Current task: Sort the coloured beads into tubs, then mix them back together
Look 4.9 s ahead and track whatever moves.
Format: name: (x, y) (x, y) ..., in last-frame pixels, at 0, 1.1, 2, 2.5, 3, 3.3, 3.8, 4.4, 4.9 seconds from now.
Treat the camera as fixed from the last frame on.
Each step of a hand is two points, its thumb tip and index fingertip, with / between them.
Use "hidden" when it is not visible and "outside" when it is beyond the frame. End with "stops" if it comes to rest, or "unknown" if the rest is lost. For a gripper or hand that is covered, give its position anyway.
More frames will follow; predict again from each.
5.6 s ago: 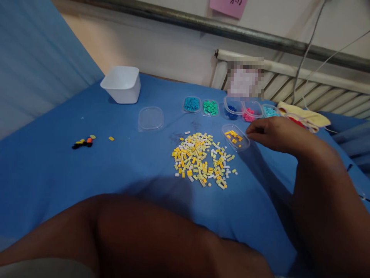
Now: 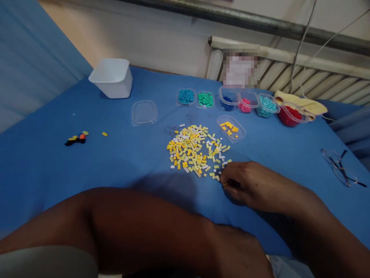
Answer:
left hand: outside outside (203, 176)/(200, 183) (198, 179)/(204, 182) (178, 142)/(183, 141) (177, 143)/(180, 141) (182, 148)/(186, 148) stops
right hand: (231, 189)/(228, 194) (255, 134)/(254, 136) (251, 136)/(250, 137) (251, 137)/(250, 138) stops

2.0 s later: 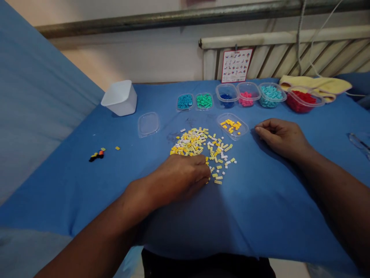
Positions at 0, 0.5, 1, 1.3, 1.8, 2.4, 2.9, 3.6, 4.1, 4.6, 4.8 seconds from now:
small yellow bead: hidden (207, 184) hidden hidden hidden hidden hidden (231, 120) hidden hidden hidden
left hand: (205, 178)/(204, 184) (200, 181)/(207, 183) (178, 147)/(184, 145) (178, 147)/(182, 145) (183, 152)/(188, 151) (183, 151)/(189, 150) (186, 152)/(190, 152) (228, 122)/(231, 119) (193, 138)/(196, 140) (191, 140)/(196, 141) (195, 142)/(200, 144)

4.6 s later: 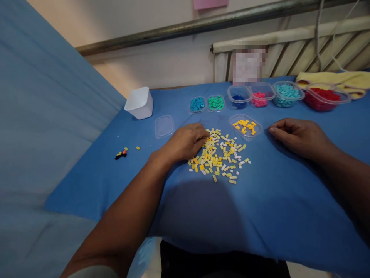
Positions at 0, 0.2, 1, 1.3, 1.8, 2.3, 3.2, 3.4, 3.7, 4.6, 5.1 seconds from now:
small yellow bead: hidden hidden (205, 144) (205, 138) (212, 129) hidden hidden hidden hidden hidden hidden
left hand: (204, 139)/(209, 140) (208, 141)/(213, 143) (201, 143)/(206, 146) (203, 140)/(206, 140) (214, 129)/(214, 132) (234, 111)/(235, 113) (203, 136)/(206, 134) (191, 132)/(193, 131) (194, 140)/(197, 141) (234, 124)/(234, 127) (226, 115)/(228, 116)

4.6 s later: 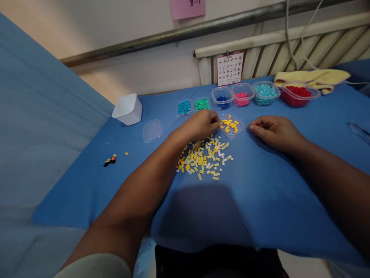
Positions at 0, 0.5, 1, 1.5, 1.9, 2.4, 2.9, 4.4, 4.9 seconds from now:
small yellow bead: hidden hidden (176, 150) (167, 148) (177, 146) (220, 122) hidden hidden hidden
left hand: (218, 126)/(218, 128) (209, 117)/(212, 119) (174, 152)/(177, 151) (165, 151)/(169, 149) (178, 147)/(180, 146) (217, 126)/(221, 123) (170, 147)/(165, 153) (223, 124)/(224, 123) (196, 152)/(198, 154)

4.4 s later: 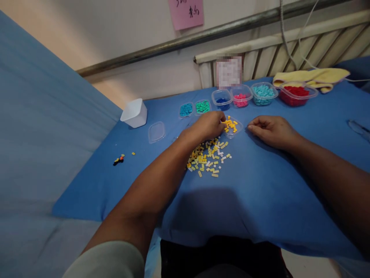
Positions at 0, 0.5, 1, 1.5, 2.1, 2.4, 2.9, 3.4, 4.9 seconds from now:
left hand: (221, 124)/(223, 123) (196, 151)/(198, 152) (185, 148)/(188, 148) (189, 156)/(195, 158) (192, 159)/(195, 166) (191, 158)/(194, 163) (217, 135)/(216, 139) (197, 147)/(203, 148) (172, 149)/(174, 149)

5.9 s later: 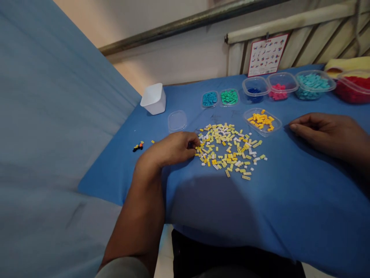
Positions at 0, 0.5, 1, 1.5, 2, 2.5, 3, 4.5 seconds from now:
left hand: (194, 153)/(200, 149) (195, 161)/(200, 150) (203, 156)/(207, 161) (202, 155)/(203, 159) (212, 161)/(214, 166) (215, 161)/(213, 168) (223, 151)/(222, 153) (224, 156)/(230, 154)

